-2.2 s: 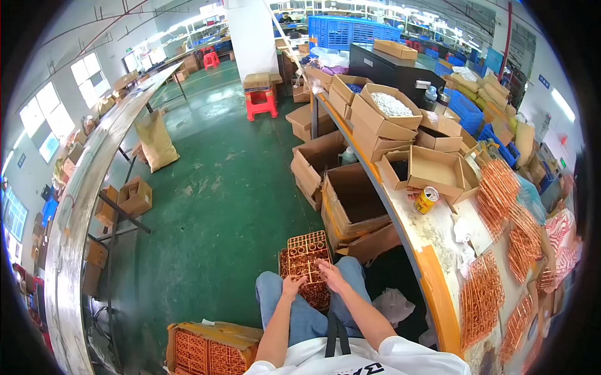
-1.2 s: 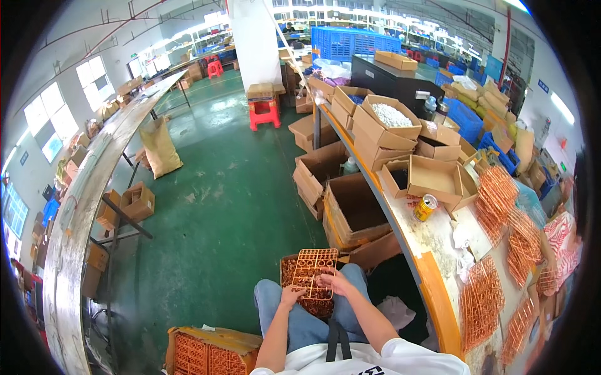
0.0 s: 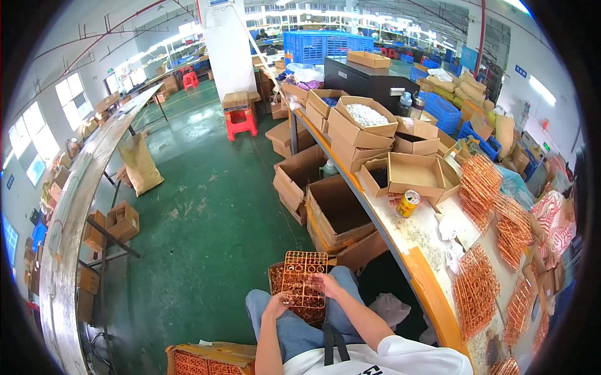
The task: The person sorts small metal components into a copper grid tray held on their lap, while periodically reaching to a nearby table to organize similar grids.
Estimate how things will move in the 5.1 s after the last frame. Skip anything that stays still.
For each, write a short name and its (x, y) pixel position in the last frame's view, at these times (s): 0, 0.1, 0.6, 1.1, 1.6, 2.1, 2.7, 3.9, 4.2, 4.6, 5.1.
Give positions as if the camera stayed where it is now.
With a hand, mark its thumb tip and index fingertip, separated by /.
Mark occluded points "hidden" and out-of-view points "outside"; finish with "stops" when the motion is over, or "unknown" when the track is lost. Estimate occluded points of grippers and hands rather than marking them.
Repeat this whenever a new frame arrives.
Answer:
copper grid frame with rings: (304, 277) (305, 276) (305, 278) (306, 278) (305, 278) (305, 278) (305, 278) (304, 291) (305, 298) stops
right hand: (317, 274)/(312, 275) (318, 273)/(313, 275) (316, 276)/(310, 278) (317, 275)/(311, 276) (316, 275)/(309, 276) (317, 274)/(311, 276) (316, 274)/(311, 276) (314, 281)/(312, 281) (312, 286)/(311, 287) (309, 289)/(310, 289) (310, 282)/(309, 286)

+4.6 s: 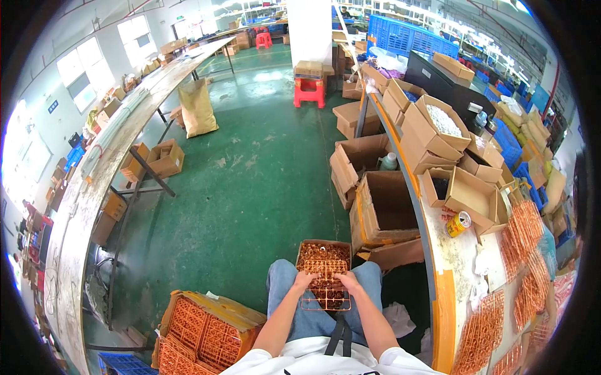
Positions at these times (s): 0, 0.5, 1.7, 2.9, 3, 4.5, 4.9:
copper grid frame with rings: (325, 284) (328, 283) (328, 282) (452, 292) (467, 285) hidden hidden
copper grid frame with rings: hidden (481, 334) (481, 334) (481, 334) (481, 334) (471, 295) (330, 272)
left hand: (318, 276)/(317, 274) (320, 272)/(321, 271) (319, 267)/(319, 266) (287, 269)/(282, 256) (285, 269)/(280, 256) (404, 295)/(406, 284) (324, 274)/(316, 263)
right hand: (335, 275)/(335, 276) (338, 268)/(336, 272) (342, 267)/(339, 267) (464, 313)/(456, 309) (482, 308)/(475, 304) (492, 300)/(493, 295) (346, 274)/(346, 272)

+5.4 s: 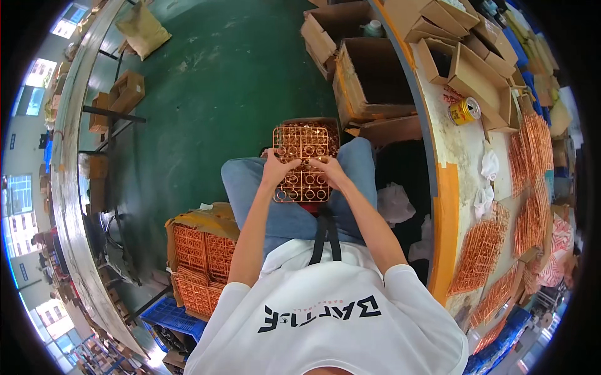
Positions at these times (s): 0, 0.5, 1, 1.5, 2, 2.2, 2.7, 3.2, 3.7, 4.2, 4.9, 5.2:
copper grid frame with rings: (301, 163) (309, 168) (305, 165) (305, 178) (307, 177) (308, 176) (306, 176) (299, 166) (307, 155) stops
left hand: (294, 162)/(279, 153) (297, 168)/(291, 161) (288, 162)/(288, 154) (290, 167)/(289, 165) (296, 163)/(290, 159) (297, 164)/(293, 159) (288, 164)/(290, 161) (274, 154)/(280, 156) (292, 162)/(293, 161) (294, 165)/(288, 163) (291, 165)/(290, 161) (289, 163)/(290, 161)
right hand: (311, 161)/(311, 163) (319, 168)/(317, 163) (321, 153)/(317, 151) (313, 163)/(312, 164) (313, 159)/(314, 161) (314, 161)/(313, 163) (320, 157)/(316, 153) (321, 156)/(317, 159) (318, 163)/(318, 160) (318, 155)/(316, 159) stops

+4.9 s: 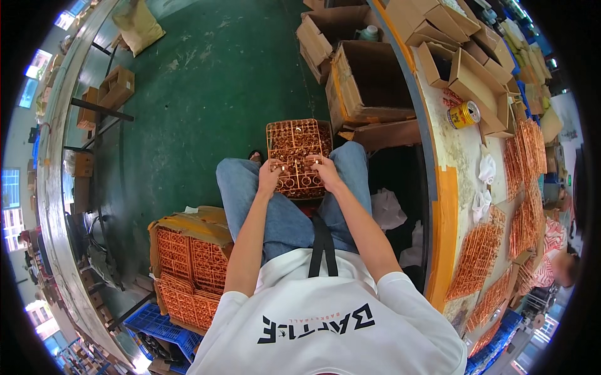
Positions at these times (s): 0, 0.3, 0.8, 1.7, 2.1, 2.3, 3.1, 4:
left hand: (283, 167)/(282, 163) (281, 165)/(282, 163) (281, 160)/(280, 168) (275, 158)/(276, 169) (288, 175)/(285, 173) (288, 175)/(280, 175) (298, 170)/(293, 169) (293, 173)/(291, 171)

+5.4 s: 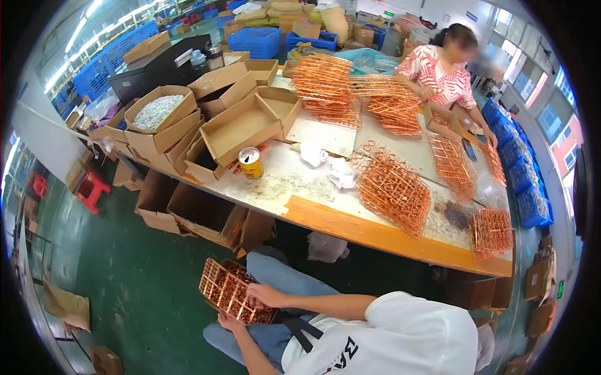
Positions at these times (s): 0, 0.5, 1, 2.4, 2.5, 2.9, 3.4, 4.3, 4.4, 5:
copper grid frame with rings: (228, 291) (342, 61) (384, 91) (390, 93) (390, 93) hidden hidden hidden hidden hidden
copper grid frame with rings: (387, 180) (387, 180) (387, 180) (226, 313) (235, 314) (244, 312) (249, 306) stops
left hand: (220, 312)/(222, 305) (222, 310)/(224, 306) (218, 318)/(221, 314) (235, 318)/(225, 315) (232, 321)/(224, 318) (239, 319)/(234, 316) (241, 311)/(238, 311) (239, 312)/(238, 312) (241, 312)/(239, 312) (228, 313)/(233, 314)
right hand: (253, 288)/(254, 293) (379, 86)/(370, 91) (374, 118)/(386, 114) (245, 327)/(236, 320) (248, 323)/(241, 317) (248, 304)/(249, 305) (251, 298)/(251, 297) (249, 299)/(250, 295) (249, 298)/(251, 296) (242, 295)/(246, 296)

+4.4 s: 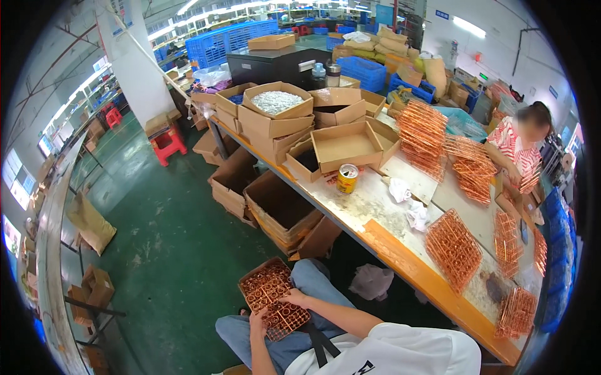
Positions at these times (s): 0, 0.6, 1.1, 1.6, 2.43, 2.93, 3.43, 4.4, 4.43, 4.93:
copper grid frame with rings: (276, 305) (272, 306) (269, 304) (265, 301) (268, 297) (267, 301) (268, 300) (258, 295) (257, 296) (270, 300)
left hand: (264, 310)/(262, 309) (250, 306)/(255, 309) (249, 308)/(253, 309) (264, 314)/(260, 313) (263, 310)/(259, 306) (252, 307)/(259, 305) (243, 309)/(255, 309) (240, 308)/(250, 317) (239, 308)/(250, 317) (249, 308)/(257, 321)
right hand: (278, 301)/(280, 299) (273, 295)/(276, 298) (276, 305)/(274, 302) (275, 300)/(278, 301) (280, 302)/(274, 300) (280, 285)/(275, 293) (276, 298)/(274, 293) (279, 279)/(274, 284) stops

